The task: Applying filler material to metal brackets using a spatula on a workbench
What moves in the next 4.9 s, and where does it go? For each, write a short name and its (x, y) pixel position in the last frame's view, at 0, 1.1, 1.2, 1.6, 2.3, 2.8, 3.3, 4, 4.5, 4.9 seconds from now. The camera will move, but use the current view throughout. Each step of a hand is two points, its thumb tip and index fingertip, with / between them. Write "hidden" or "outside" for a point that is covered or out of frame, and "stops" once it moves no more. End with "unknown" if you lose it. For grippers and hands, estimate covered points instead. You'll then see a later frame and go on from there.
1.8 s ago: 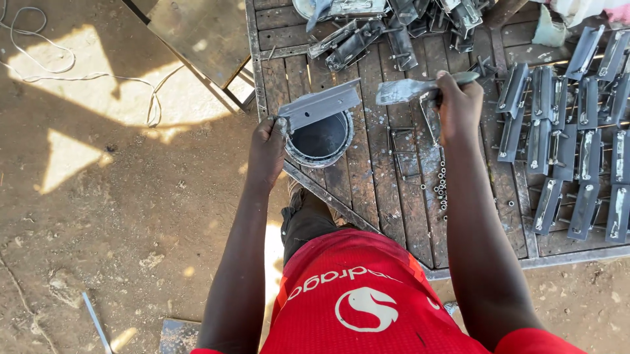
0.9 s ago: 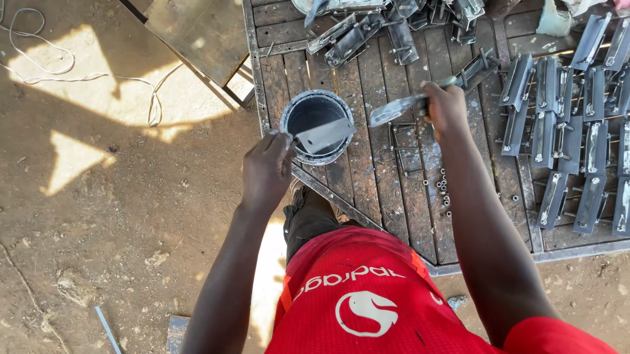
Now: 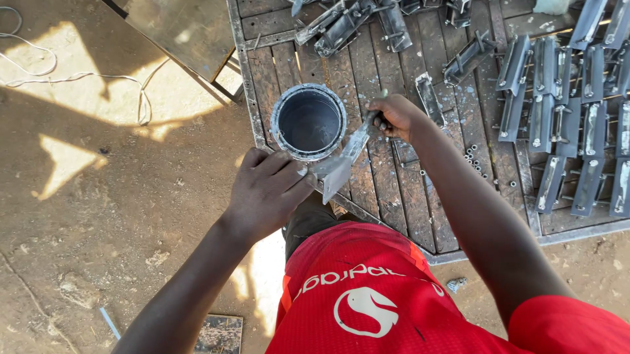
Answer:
paint-coated spatula-like brush: (362, 133) (408, 104) (416, 102) (413, 88) (420, 97) (368, 107) (348, 102) (358, 88) (322, 107) (324, 109)
grey angle bracket with holes: (334, 177) (298, 116) (298, 117) (310, 118) (299, 118) (283, 116) (246, 117) (239, 118) (250, 115) (255, 117)
left hand: (313, 179)/(314, 179) (248, 124)/(254, 130) (246, 123)/(255, 129) (265, 123)/(271, 130) (264, 135)/(268, 139) (262, 155)/(264, 161) (269, 167)/(267, 170) (266, 166)/(267, 168) (276, 165)/(274, 167) (273, 165)/(273, 168)
right hand: (368, 105)/(368, 115) (421, 90)/(424, 97) (434, 92)/(434, 99) (421, 104)/(416, 90) (437, 113)/(429, 101) (383, 129)/(373, 115) (357, 129)/(347, 108) (366, 109)/(366, 99) (332, 133)/(325, 117) (345, 135)/(347, 118)

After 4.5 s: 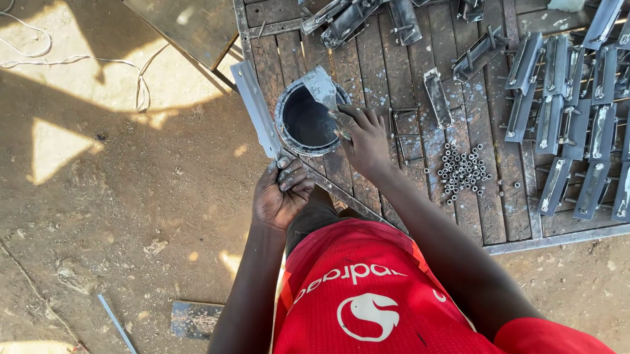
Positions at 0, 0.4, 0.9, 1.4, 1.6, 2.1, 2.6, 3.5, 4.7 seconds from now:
grey angle bracket with holes: (257, 110) (261, 111) (311, 121) (317, 93) (325, 79) (353, 55) (369, 47) (378, 44) (392, 45)
dark metal strip with two long bolts: (399, 136) (399, 136) (399, 136) (401, 113) (425, 99) (448, 66) (456, 57) (468, 52) (482, 59)
left hand: (282, 162)/(280, 164) (278, 162)/(278, 165) (277, 156)/(285, 160) (303, 144)/(304, 153) (319, 133)/(322, 141) (351, 115)/(346, 122) (361, 107)/(356, 114) (367, 106)/(363, 113) (372, 110)/(368, 116)
right hand: (339, 130)/(332, 113) (352, 132)/(354, 115) (383, 127)/(401, 118) (405, 121)/(408, 117) (429, 107)/(418, 101) (447, 61)/(426, 68) (452, 54)/(427, 62) (460, 47)/(434, 55) (470, 38)/(450, 75)

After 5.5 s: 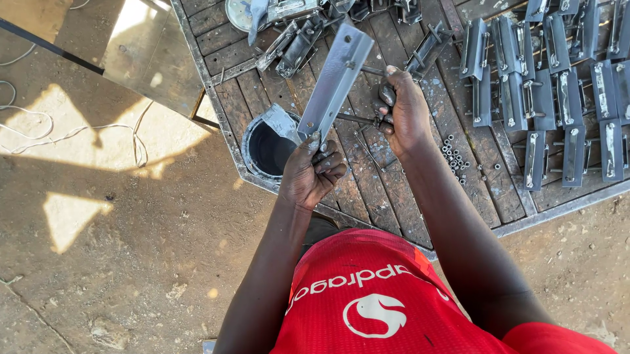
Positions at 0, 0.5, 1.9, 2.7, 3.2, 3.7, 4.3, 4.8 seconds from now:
grey angle bracket with holes: (335, 83) (341, 74) (332, 76) (325, 86) (310, 91) (326, 105) (331, 134) (342, 111)
dark metal strip with two long bolts: (380, 97) (376, 92) (367, 89) (344, 89) (331, 91) (337, 108) (334, 131) (324, 113)
left hand: (322, 139)/(321, 147) (324, 133)/(324, 143) (322, 130)/(323, 143) (327, 139)/(327, 150) (318, 139)/(315, 152) (308, 145)/(307, 153) (316, 140)/(318, 152) (291, 91)/(299, 114)
right hand: (387, 69)/(391, 96) (395, 72)/(386, 86) (376, 90)/(378, 93) (364, 102)/(354, 89) (360, 103)/(345, 93) (384, 83)/(382, 79) (344, 128)/(347, 119) (356, 114)/(356, 111)

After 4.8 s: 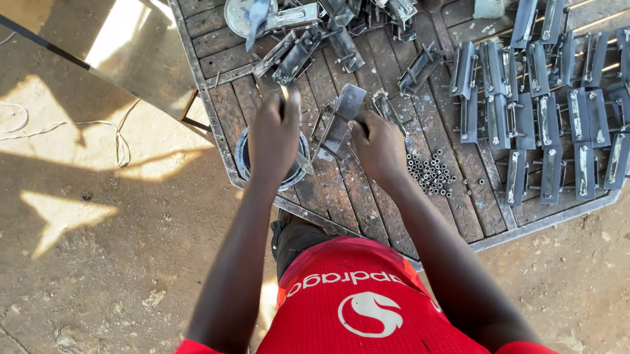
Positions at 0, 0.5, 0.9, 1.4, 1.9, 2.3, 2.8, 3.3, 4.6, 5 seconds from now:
paint-coated spatula-like brush: (300, 155) (300, 155) (300, 155) (300, 155) (300, 155) (300, 155) (300, 155) (300, 155) (276, 124) (253, 135)
grey angle bracket with holes: (340, 122) (352, 122) (348, 137) (333, 145) (341, 143) (346, 136) (347, 139) (340, 140) (227, 178) (205, 179)
dark metal strip with two long bolts: (322, 123) (332, 117) (332, 130) (318, 142) (325, 141) (326, 131) (337, 121) (332, 141) (217, 179) (197, 180)
left hand: (291, 100)/(297, 123) (315, 136)/(300, 143) (333, 175)/(327, 182) (335, 158)/(335, 170) (352, 145)/(349, 155) (340, 143)/(326, 153) (349, 145)/(311, 151) (353, 151)/(308, 154) (231, 184)/(199, 199) (213, 184)/(182, 204)
right hand: (353, 125)/(353, 122) (365, 124)/(362, 125) (367, 140)/(356, 145) (340, 156)/(330, 153) (346, 159)/(334, 156) (349, 160)/(340, 160) (381, 138)/(384, 134) (380, 139)/(382, 133) (301, 127)/(299, 118) (267, 128)/(277, 123)

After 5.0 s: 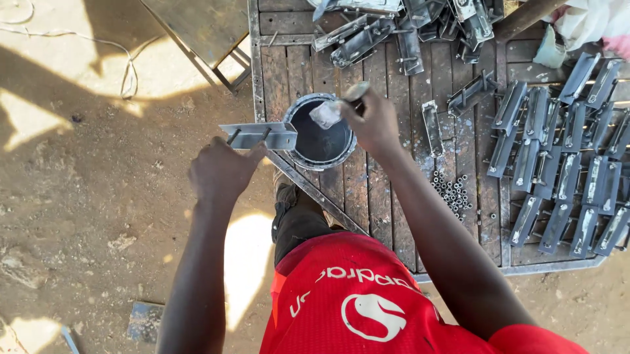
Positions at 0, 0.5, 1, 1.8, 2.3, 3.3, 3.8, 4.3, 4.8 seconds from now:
paint-coated spatula-like brush: (339, 106) (308, 117) (306, 116) (367, 135) (400, 130) (397, 143) (387, 144) (451, 141) (428, 144)
grey angle bracket with holes: (259, 136) (248, 142) (244, 142) (299, 128) (309, 133) (319, 132) (324, 137) (308, 104) (315, 112)
dark metal strip with two long bolts: (250, 135) (241, 139) (237, 139) hidden hidden hidden hidden (300, 98) (315, 102)
left hand: (268, 143)/(225, 154) (259, 138)/(219, 157) (252, 139)/(214, 158) (309, 117)/(266, 130) (318, 118)/(275, 134) (333, 124)/(284, 115) (338, 128)/(289, 119) (319, 121)/(265, 108) (311, 146)/(276, 110)
right hand: (340, 104)/(348, 102) (310, 117)/(320, 122) (307, 120)/(314, 122) (367, 129)/(369, 139) (400, 119)/(399, 124) (385, 138)/(384, 129) (375, 137)/(374, 129) (455, 121)/(449, 125) (425, 127)/(419, 132)

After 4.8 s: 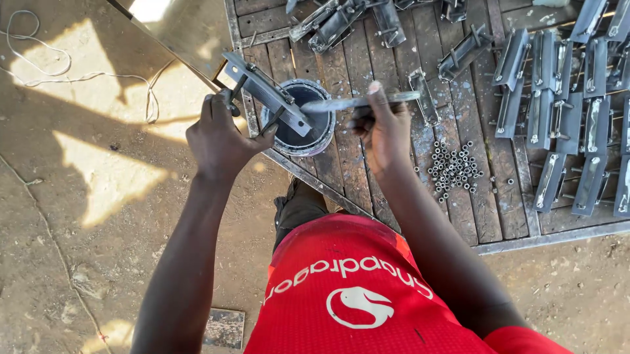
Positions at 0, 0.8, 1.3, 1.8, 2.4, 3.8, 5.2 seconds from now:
paint-coated spatula-like brush: (358, 101) (360, 107) (378, 108) (373, 107) (364, 137) (456, 97) (322, 98)
grey angle bracket with holes: (267, 94) (272, 87) (277, 90) (274, 90) (264, 94) (343, 142) (307, 117)
dark metal strip with two long bolts: (265, 85) (273, 78) (277, 80) (274, 79) (256, 90) (332, 156) (299, 136)
left hand: (271, 129)/(227, 98) (283, 121)/(230, 90) (279, 123)/(233, 91) (273, 124)/(232, 89) (278, 103)/(232, 108) (331, 142)/(331, 167) (287, 121)/(305, 148)
right hand: (375, 90)/(375, 97) (369, 94)/(373, 93) (385, 92)/(389, 96) (385, 97)/(383, 105) (370, 125)/(371, 133) (461, 125)/(465, 111) (388, 147)/(390, 137)

